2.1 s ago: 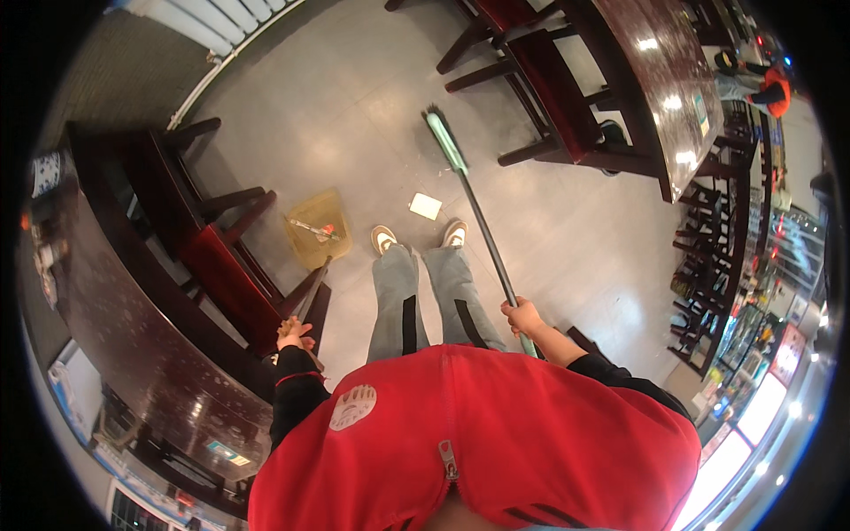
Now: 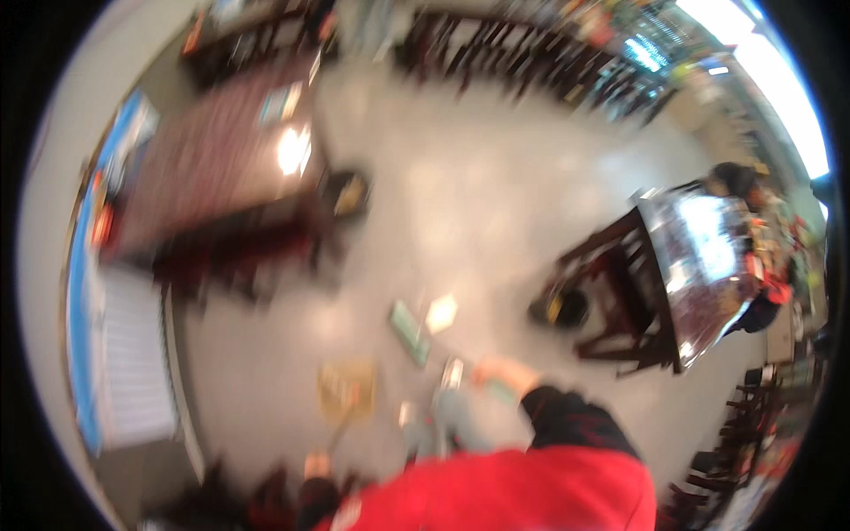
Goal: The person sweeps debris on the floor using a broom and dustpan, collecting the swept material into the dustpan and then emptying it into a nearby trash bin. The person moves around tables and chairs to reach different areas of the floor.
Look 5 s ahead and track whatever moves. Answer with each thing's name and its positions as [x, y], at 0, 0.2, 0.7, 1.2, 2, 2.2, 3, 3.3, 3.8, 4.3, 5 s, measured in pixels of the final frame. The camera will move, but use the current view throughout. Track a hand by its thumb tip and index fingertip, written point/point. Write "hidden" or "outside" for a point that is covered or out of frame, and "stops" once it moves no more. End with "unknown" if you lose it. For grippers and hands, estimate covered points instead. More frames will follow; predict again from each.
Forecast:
mint green broom with dark shaft: [445, 361] [445, 360] [400, 274] [443, 328] [450, 348] [433, 369] [539, 286] [462, 338] [516, 368] [586, 380] [594, 341]
yellow long-handled dustpan: [347, 393] [360, 381] [376, 353] [381, 346] [391, 342] [389, 345] [414, 321] [422, 315] [415, 325] [448, 324] [476, 328]
pale square paper slip: [441, 313] [441, 313] [441, 313] [441, 313] [430, 316] [401, 351] [417, 329] [423, 325] [417, 334] [450, 333] [479, 335]
black lined trash bin with chopsticks and yellow waste: [560, 308] [560, 308] [560, 308] [560, 308] [560, 308] [560, 308] [560, 308] [560, 308] [560, 308] [570, 310] [507, 300]
left hand: [329, 461]/[325, 452] [333, 439]/[329, 435] [354, 422]/[352, 422] [355, 406]/[352, 404] [362, 382]/[361, 378] [361, 383]/[360, 380] [355, 381]/[354, 374] [363, 359]/[363, 352] [349, 358]/[350, 351] [375, 355]/[378, 346] [415, 351]/[414, 350]
right hand: [484, 377]/[482, 380] [465, 385]/[468, 389] [413, 297]/[417, 301] [456, 355]/[455, 358] [469, 396]/[471, 385] [467, 407]/[469, 405] [532, 320]/[532, 325] [467, 390]/[469, 389] [523, 434]/[520, 430] [575, 413]/[576, 416] [580, 374]/[584, 376]

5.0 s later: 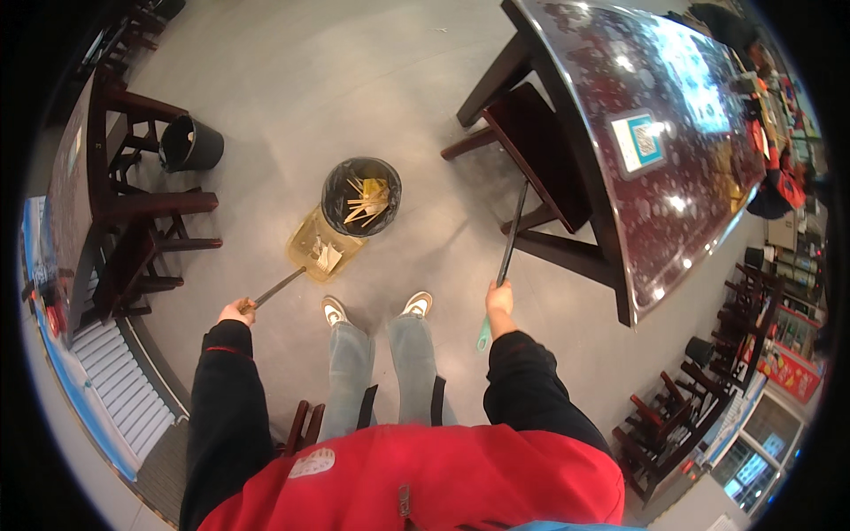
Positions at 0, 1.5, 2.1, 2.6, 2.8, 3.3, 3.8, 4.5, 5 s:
mint green broom with dark shaft: [514, 228] [313, 288] [372, 324] [304, 293] [330, 251] [371, 82] [319, 168] [471, 24] [362, 99]
yellow long-handled dustpan: [323, 250] [249, 263] [266, 285] [266, 282] [267, 268] [263, 183] [271, 179] [272, 188] [306, 268]
pale square paper slip: [329, 258] [259, 272] [270, 294] [271, 291] [277, 277] [271, 187] [281, 179] [281, 175] [309, 259]
black lined trash bin with chopsticks and yellow waste: [361, 198] [368, 182] [465, 213] stops
left hand: [249, 310]/[251, 306] [199, 333]/[199, 326] [229, 323]/[230, 316] [226, 322]/[227, 316] [226, 319]/[226, 312] [227, 261]/[226, 258] [232, 232]/[233, 235] [243, 329]/[239, 325] [294, 365]/[297, 368]
right hand: [494, 281]/[503, 281] [316, 334]/[319, 332] [366, 366]/[367, 370] [336, 364]/[338, 356] [355, 315]/[361, 304] [379, 126]/[387, 128] [369, 195]/[373, 194] [459, 45]/[454, 49] [390, 137]/[399, 133]

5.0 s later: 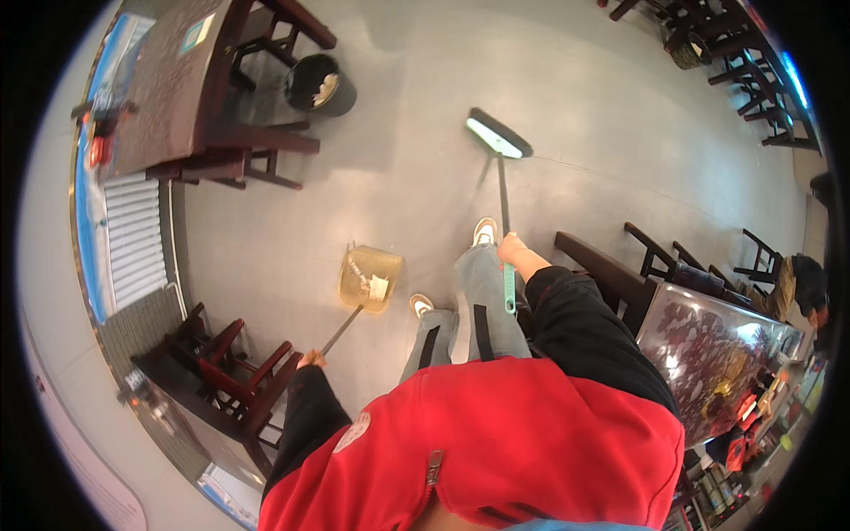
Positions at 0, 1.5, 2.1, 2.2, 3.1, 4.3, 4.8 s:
mint green broom with dark shaft: [503, 196] [444, 257] [499, 172] [488, 165] [334, 263] [349, 377] [302, 321]
yellow long-handled dustpan: [369, 283] [383, 254] [396, 222] [394, 227] [380, 312] [354, 338] [353, 343]
pale square paper slip: [379, 287] [393, 257] [409, 218] [404, 223] [384, 304] hidden [357, 340]
left hand: [319, 351]/[319, 352] [348, 304]/[346, 306] [366, 310]/[361, 303] [376, 316]/[370, 311] [417, 357]/[420, 358] [404, 361]/[408, 361] [398, 358]/[402, 359]
right hand: [501, 251]/[509, 249] [476, 307]/[479, 301] [544, 232]/[544, 227] [541, 218]/[542, 213] [366, 256]/[366, 249] [357, 368]/[360, 364] [324, 308]/[325, 308]

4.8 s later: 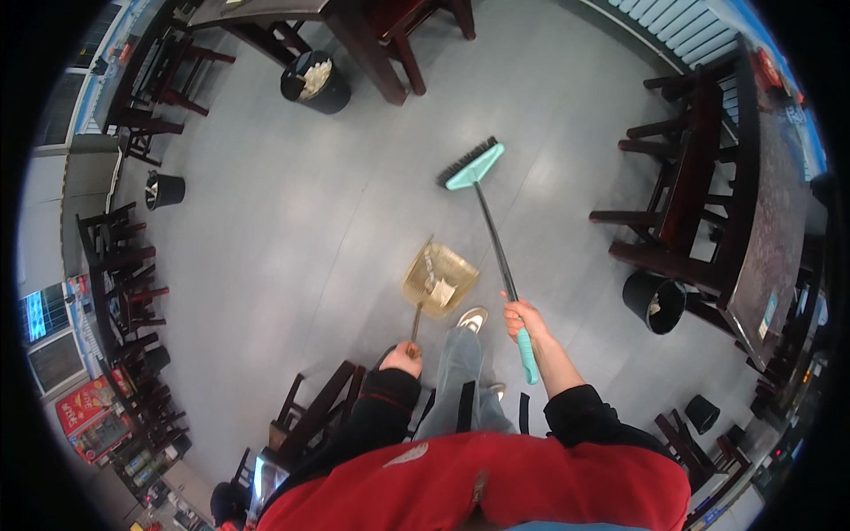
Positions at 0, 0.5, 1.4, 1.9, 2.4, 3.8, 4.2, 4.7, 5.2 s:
mint green broom with dark shaft: [495, 239] [484, 120] [578, 341] [611, 201] [557, 47] [568, 165] [566, 312] [581, 410] [578, 465]
yellow long-handled dustpan: [438, 281] [439, 274] [449, 287] [463, 194] [472, 83] [482, 103] [492, 130] [558, 238] [593, 348]
pale square paper slip: [442, 292] [445, 281] [460, 301] [477, 202] [488, 75] [498, 103] [507, 141] [566, 260] [592, 367]
left hand: [417, 352]/[412, 350] [418, 356]/[413, 353] [383, 331]/[375, 326] [415, 225]/[403, 221] [447, 88]/[439, 96] [433, 82]/[430, 86] [469, 97]/[465, 99] [558, 228]/[551, 224] [618, 335]/[614, 326]
right hand: [508, 299]/[504, 293] [496, 145]/[496, 151] [573, 385]/[571, 388] [617, 273]/[616, 260] [590, 79]/[590, 81] [559, 189]/[563, 197] [549, 328]/[546, 337] [561, 418]/[557, 419] [564, 470]/[562, 471]

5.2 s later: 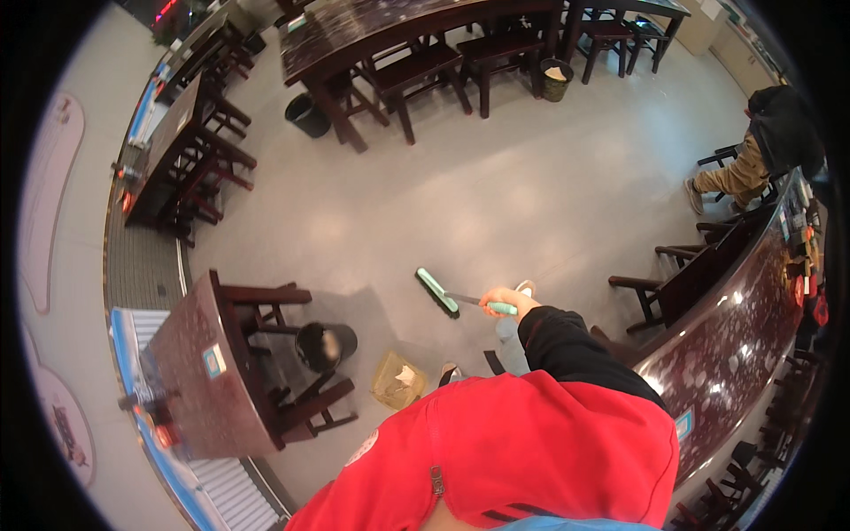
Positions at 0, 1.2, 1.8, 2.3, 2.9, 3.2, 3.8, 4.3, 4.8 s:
mint green broom with dark shaft: [462, 297] [599, 88] [642, 71] [633, 50] [653, 59] [648, 58] [664, 69] [673, 77] [636, 40]
yellow long-handled dustpan: [398, 382] [480, 154] [551, 121] [578, 102] [575, 111] [577, 109] [588, 80] stops
pale square paper slip: [405, 376] [488, 150] [558, 121] [586, 102] stops
red-brown wooden bench: [606, 36] [606, 36] [606, 36] [606, 36] [606, 36] [606, 36] [606, 36] [605, 42] [628, 70]
left hand: [373, 413]/[374, 418] [467, 168]/[462, 170] [558, 119]/[549, 115] [591, 94]/[587, 91] [585, 102]/[581, 103] [584, 96]/[573, 95] [591, 36]/[592, 43] [602, 52]/[602, 55] [633, 78]/[628, 81]
right hand: [480, 301]/[483, 305] [615, 95]/[615, 98] [654, 80]/[656, 82] [644, 58]/[646, 60] [674, 68]/[672, 71] [666, 66]/[667, 67] [693, 78]/[691, 80] [704, 83]/[701, 85] [669, 46]/[665, 47]

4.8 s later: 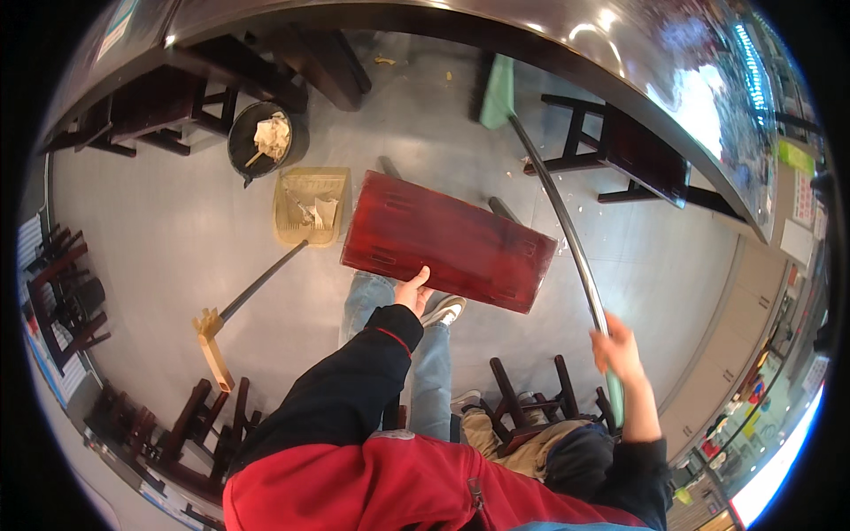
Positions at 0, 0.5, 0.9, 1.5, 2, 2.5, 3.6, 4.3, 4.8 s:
mint green broom with dark shaft: [560, 212] [450, 108] [452, 159] [447, 182] [458, 180] [480, 157] [464, 164] [473, 177] [563, 281]
red-brown wooden bench: [449, 242] [431, 235] [426, 261] [426, 261] [425, 258] [419, 263] [423, 262] [425, 263] [436, 265]
left hand: [425, 270]/[420, 259] [422, 264]/[417, 256] [409, 284]/[407, 277] [416, 229]/[413, 214] stops
right hand: [596, 335]/[594, 315] [473, 148]/[468, 154] [488, 234]/[480, 222] [452, 258]/[454, 250] [452, 229]/[454, 226] [496, 191]/[502, 209] [494, 201]/[490, 200] [496, 223]/[494, 217] [591, 377]/[588, 354]

